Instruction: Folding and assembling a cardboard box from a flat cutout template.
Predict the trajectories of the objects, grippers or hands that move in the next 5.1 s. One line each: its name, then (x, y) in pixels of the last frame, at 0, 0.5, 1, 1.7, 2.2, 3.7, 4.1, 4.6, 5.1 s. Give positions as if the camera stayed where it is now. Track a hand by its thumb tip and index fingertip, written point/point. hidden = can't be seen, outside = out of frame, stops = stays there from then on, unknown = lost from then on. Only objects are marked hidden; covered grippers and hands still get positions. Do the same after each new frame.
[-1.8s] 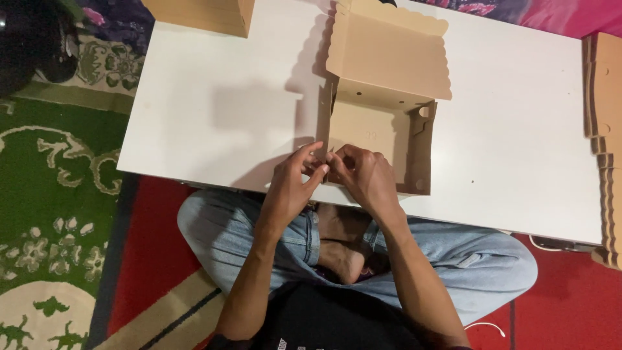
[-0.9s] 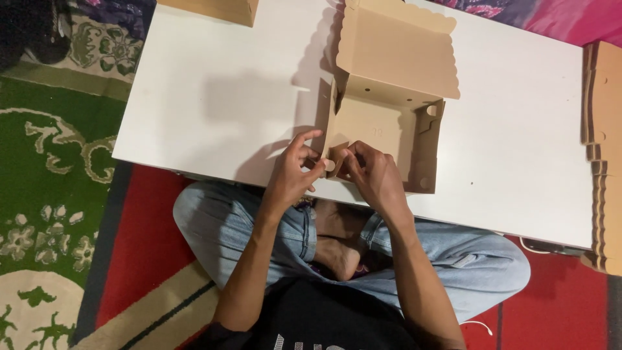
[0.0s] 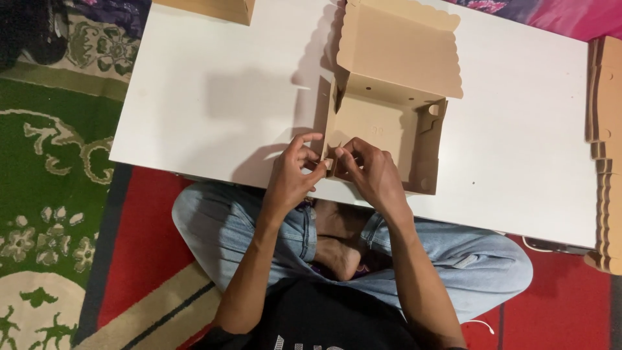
left hand: (326, 166)/(320, 137) (325, 164)/(318, 139) (329, 165)/(325, 136) (331, 167)/(326, 135) (324, 162)/(322, 139) (343, 94)/(337, 85) (338, 87)/(334, 86) (342, 91)/(336, 91) (345, 91)/(337, 92)
right hand: (339, 150)/(340, 165) (334, 151)/(334, 161) (335, 147)/(338, 163) (336, 149)/(339, 161) (339, 150)/(336, 159) (352, 78)/(354, 87) (351, 86)/(349, 90) (351, 87)/(349, 90) (357, 84)/(353, 90)

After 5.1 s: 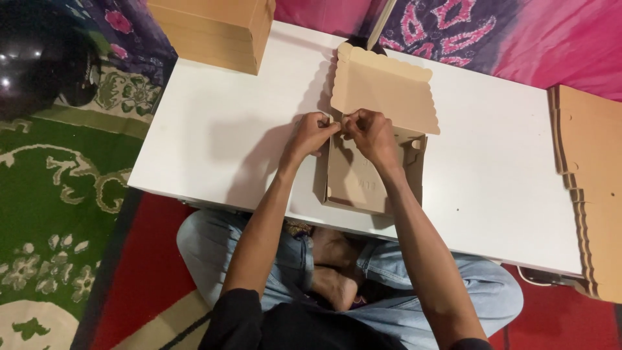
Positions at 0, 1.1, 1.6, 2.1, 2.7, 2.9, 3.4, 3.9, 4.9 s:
brown cardboard box with scalloped lid: (379, 132) (381, 132) (381, 131) (382, 129) (383, 135) (386, 134) (384, 134) (387, 133) (357, 158)
left hand: (338, 127)/(332, 129) (343, 123)/(336, 122) (341, 133)/(335, 123) (341, 129)/(336, 123) (350, 128)/(343, 124) (349, 126)/(343, 121) (341, 133)/(333, 136) (369, 90)/(354, 75) (369, 110)/(394, 113)
right hand: (348, 122)/(345, 126) (349, 130)/(343, 127) (346, 128)/(343, 132) (340, 136)/(339, 143) (425, 137)/(437, 141) (420, 140)/(424, 144) (424, 146)/(427, 147) (423, 145)/(427, 148) (483, 177)/(445, 171)

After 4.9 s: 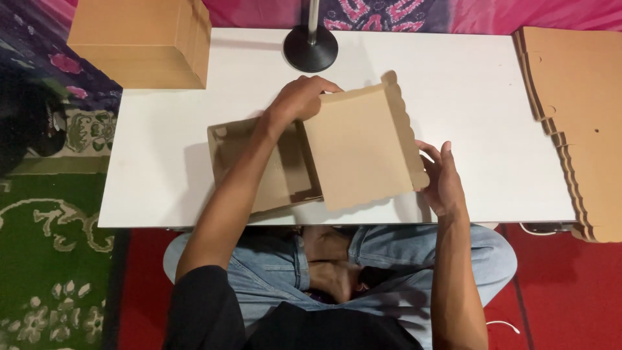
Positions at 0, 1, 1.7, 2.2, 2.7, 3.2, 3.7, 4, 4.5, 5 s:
brown cardboard box with scalloped lid: (316, 154) (345, 147) (344, 154) (328, 139) (326, 142) (327, 144) (326, 140) (326, 140) (323, 145) (326, 151)
left hand: (316, 102)/(343, 99) (282, 135)/(266, 106) (301, 192)/(292, 169) (290, 178)/(281, 158) (268, 220)/(272, 205) (284, 242)/(275, 223) (287, 232)/(281, 228) (283, 235)/(268, 225) (282, 231)/(271, 227) (310, 229)/(305, 224)
right hand: (447, 145)/(413, 145) (389, 174)/(397, 153) (400, 176)/(397, 152) (360, 157)/(374, 129) (398, 203)/(393, 198) (391, 226)/(395, 216) (386, 218)/(388, 209) (386, 222)/(394, 211) (390, 222)/(405, 215) (377, 215)/(393, 207)

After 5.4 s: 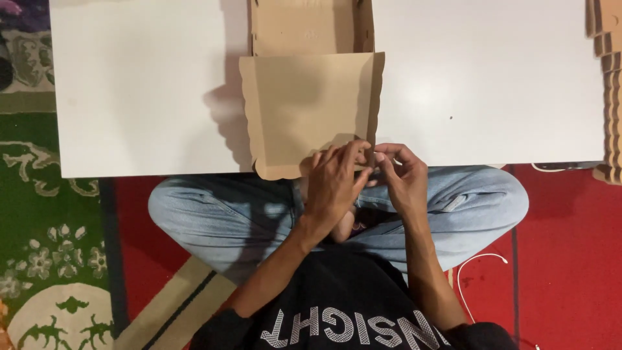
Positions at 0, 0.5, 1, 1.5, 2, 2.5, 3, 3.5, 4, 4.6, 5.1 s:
left hand: (367, 172)/(369, 146) (360, 166)/(357, 144) (361, 164)/(357, 147) (364, 157)/(364, 146) (366, 162)/(365, 143) (362, 158)/(363, 139) (226, 170)/(222, 155) (255, 165)/(247, 140) (262, 166)/(246, 139) (261, 165)/(245, 137) (258, 160)/(256, 152)
right hand: (376, 152)/(374, 147) (368, 160)/(368, 155) (374, 156)/(371, 154) (373, 157)/(371, 158) (368, 158)/(366, 158) (370, 154)/(368, 157) (291, 182)/(293, 177) (272, 163)/(265, 142) (271, 164)/(270, 149) (268, 164)/(265, 152) (268, 172)/(266, 159)

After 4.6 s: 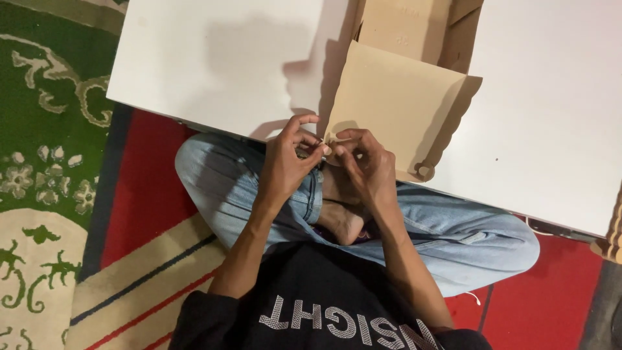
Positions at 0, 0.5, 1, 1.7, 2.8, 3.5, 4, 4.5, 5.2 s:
brown cardboard box with scalloped lid: (408, 74) (407, 74) (410, 72) (407, 81) (448, 98) (497, 81) (483, 74) (449, 83) (440, 81)
left hand: (325, 149)/(318, 118) (323, 143)/(323, 136) (328, 151)/(325, 133) (339, 166)/(333, 116) (334, 103)/(320, 59) (405, 173)/(383, 108) (392, 66)/(387, 11) (391, 35)/(436, 9) (380, 96)/(378, 66)
right hand: (336, 150)/(338, 138) (328, 158)/(333, 145) (386, 143)/(388, 132) (437, 170)/(445, 154) (465, 241)/(435, 209) (560, 114)/(585, 93) (528, 117)/(560, 93) (523, 90)/(539, 61) (487, 141)/(487, 123)

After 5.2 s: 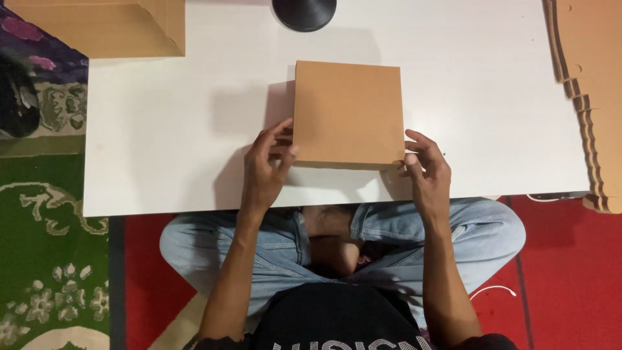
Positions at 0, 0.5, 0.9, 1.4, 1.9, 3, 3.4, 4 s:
brown cardboard box with scalloped lid: (349, 115) (348, 119) (342, 116) (345, 117) (342, 114) (338, 116) (343, 115) (321, 118)
left hand: (297, 147)/(291, 121) (302, 152)/(288, 123) (300, 153)/(284, 123) (305, 155)/(288, 124) (308, 157)/(285, 124) (321, 98)/(291, 55) (306, 119)/(273, 86) (256, 116)/(212, 99)
right hand: (409, 151)/(409, 133) (407, 157)/(407, 124) (396, 175)/(403, 127) (386, 172)/(405, 128) (383, 163)/(399, 139) (353, 102)/(382, 57) (404, 109)/(407, 81) (398, 179)/(428, 150)

